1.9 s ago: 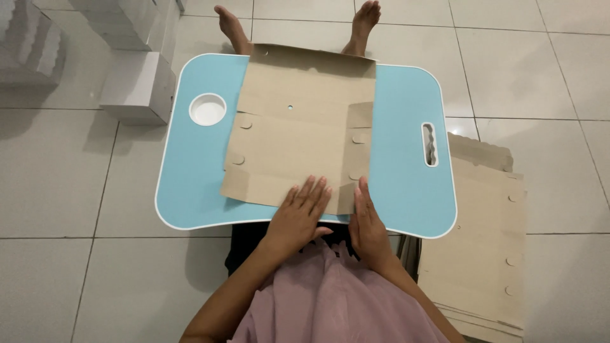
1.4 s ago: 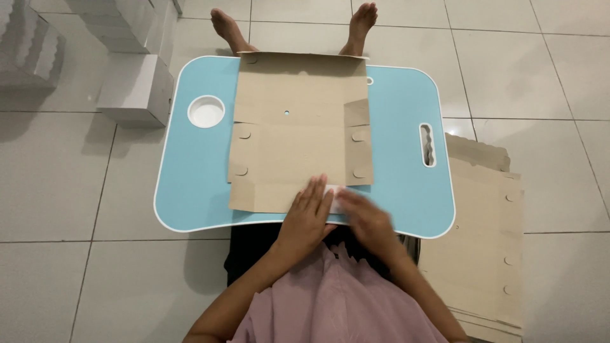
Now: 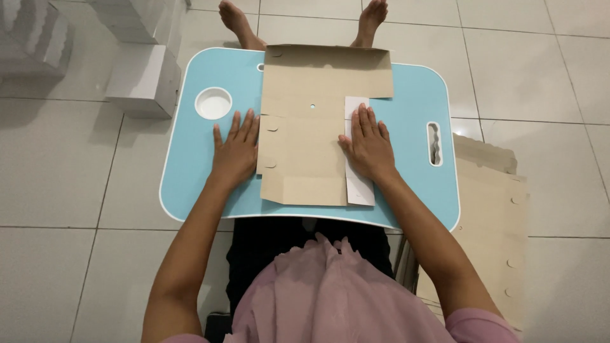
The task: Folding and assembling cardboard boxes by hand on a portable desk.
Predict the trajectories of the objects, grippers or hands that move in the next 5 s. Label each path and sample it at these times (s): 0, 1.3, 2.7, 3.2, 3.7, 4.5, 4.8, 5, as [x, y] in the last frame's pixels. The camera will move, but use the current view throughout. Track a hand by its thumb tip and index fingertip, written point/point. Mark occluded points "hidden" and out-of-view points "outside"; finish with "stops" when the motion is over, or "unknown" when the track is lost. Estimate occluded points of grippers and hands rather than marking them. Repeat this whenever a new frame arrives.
foldable cardboard box, white outside and brown inside: [317, 126] [329, 147] [324, 145] [326, 145] [330, 146] [331, 142] [332, 135] [329, 140]
left hand: [260, 143]/[258, 118] [352, 149]/[352, 128] [321, 110]/[332, 94] [271, 75]/[264, 60] [322, 73]/[311, 53] [307, 141]/[300, 113] [309, 127]/[301, 102] [305, 161]/[299, 134]
right hand: [340, 134]/[356, 113] [346, 91]/[348, 69] [335, 80]/[355, 59] [335, 79]/[356, 59] [340, 80]/[360, 58] [350, 144]/[363, 120] [340, 130]/[357, 108] [358, 162]/[365, 136]

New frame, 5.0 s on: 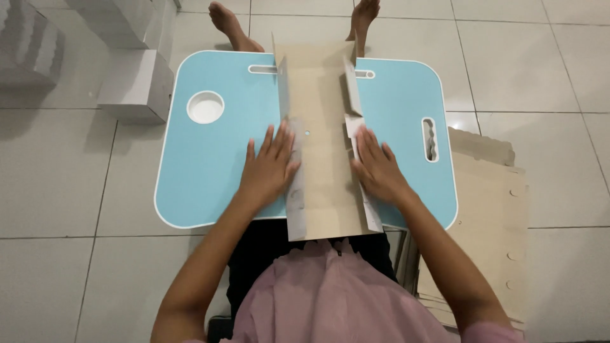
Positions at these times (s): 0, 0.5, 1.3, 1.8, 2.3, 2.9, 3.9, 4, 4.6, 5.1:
foldable cardboard box, white outside and brown inside: [322, 139] [323, 139] [321, 141] [316, 133] [305, 119] [299, 113] [303, 116] [303, 117] [325, 114] [335, 112]
left hand: [298, 162]/[291, 134] [309, 196]/[305, 166] [287, 210]/[286, 199] [266, 192]/[264, 166] [341, 202]/[338, 191] [320, 184]/[318, 174] [338, 188]/[339, 179] [340, 190]/[343, 179] [297, 178]/[299, 155] [309, 181]/[304, 158]
right hand: [352, 160]/[358, 133] [339, 207]/[352, 169] [369, 212]/[365, 201] [368, 187]/[377, 206] [346, 185]/[346, 194] [345, 179]/[338, 169] [340, 176]/[342, 155] [342, 171]/[332, 169] [348, 179]/[353, 171] [327, 189]/[331, 179]

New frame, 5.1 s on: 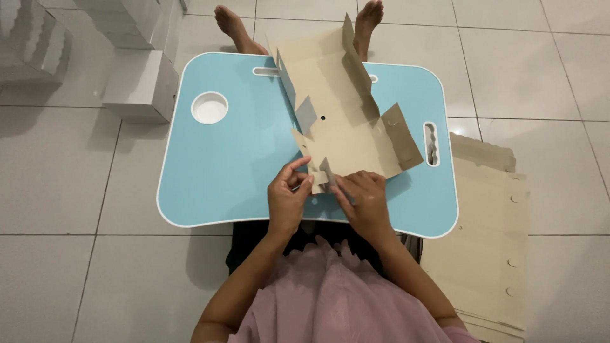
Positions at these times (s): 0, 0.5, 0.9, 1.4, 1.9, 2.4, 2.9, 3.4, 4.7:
foldable cardboard box, white outside and brown inside: [337, 111] [338, 112] [337, 112] [336, 112] [324, 109] [319, 105] [320, 105] [319, 106] [335, 103]
left hand: [311, 180]/[307, 157] [317, 176]/[311, 154] [325, 181]/[313, 156] [312, 174]/[300, 161] [285, 160]/[286, 143] [361, 87]/[353, 85] [354, 108]/[360, 95] [358, 120]/[361, 104] [286, 118]/[279, 108]
right hand: [329, 187]/[333, 177] [338, 183]/[339, 170] [333, 185]/[334, 173] [332, 183]/[332, 172] [337, 163]/[336, 161] [374, 115]/[376, 128] [378, 105]/[380, 114] [373, 108]/[374, 116] [296, 110]/[299, 103]

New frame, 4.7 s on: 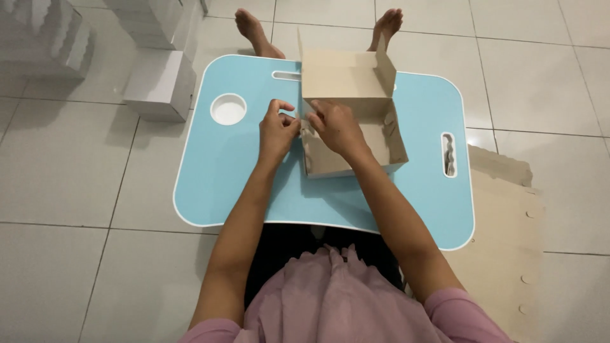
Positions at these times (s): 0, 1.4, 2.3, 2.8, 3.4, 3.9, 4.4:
foldable cardboard box, white outside and brown inside: [348, 110] [346, 106] [345, 104] [341, 103] [332, 110] [336, 111] [335, 119]
left hand: [299, 123]/[292, 112] [302, 118]/[293, 106] [302, 116]/[288, 107] [298, 108]/[297, 103] [280, 89]/[282, 84] [289, 122]/[284, 72] [296, 100]/[297, 88]
right hand: [309, 115]/[313, 108] [317, 121]/[312, 108] [312, 123]/[308, 113] [305, 132]/[298, 124] [392, 91]/[384, 90] [388, 88]/[377, 81] [376, 97]/[364, 100]

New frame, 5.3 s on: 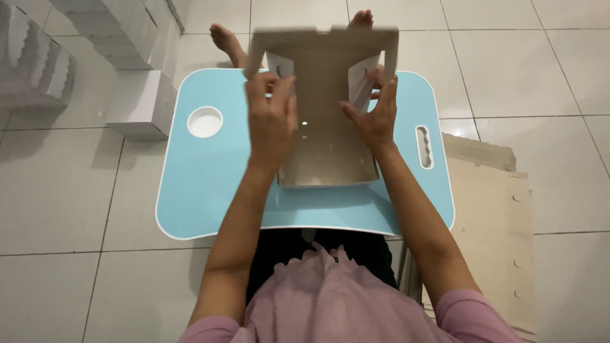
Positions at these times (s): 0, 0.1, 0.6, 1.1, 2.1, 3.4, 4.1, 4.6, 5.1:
foldable cardboard box, white outside and brown inside: [324, 112] [330, 116] [311, 110] [295, 118] [302, 113] [292, 106] [307, 109] [331, 117] [342, 122]
left hand: [291, 96]/[294, 79] [326, 87]/[328, 76] [348, 61]/[358, 55] [343, 92]/[348, 76] [355, 104]/[356, 98] [346, 102]/[347, 91] [259, 88]/[231, 72] [312, 113]/[286, 104] [318, 130]/[322, 115]
right hand: [340, 99]/[373, 73] [338, 101]/[370, 76] [336, 117]/[356, 87] [368, 95]/[362, 89] [359, 97]/[365, 106] [357, 99]/[360, 99] [359, 97]/[370, 95] [376, 91]/[378, 95] [331, 88]/[346, 100]

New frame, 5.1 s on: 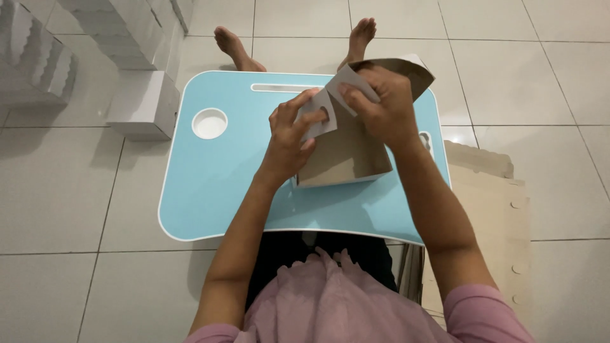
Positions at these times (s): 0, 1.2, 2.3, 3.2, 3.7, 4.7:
foldable cardboard box, white outside and brown inside: [348, 124] [354, 118] [339, 113] [335, 120] [333, 123] [330, 112]
left hand: [323, 131]/[328, 117] [305, 112]/[298, 110] [286, 93]/[278, 72] [288, 110]/[288, 84] [286, 115]/[294, 90] [302, 112]/[288, 82]
right hand: [338, 90]/[353, 102] [313, 123]/[314, 112] [376, 110]/[393, 95] [376, 96]/[370, 79] [370, 107]/[366, 83] [361, 113]/[361, 91]

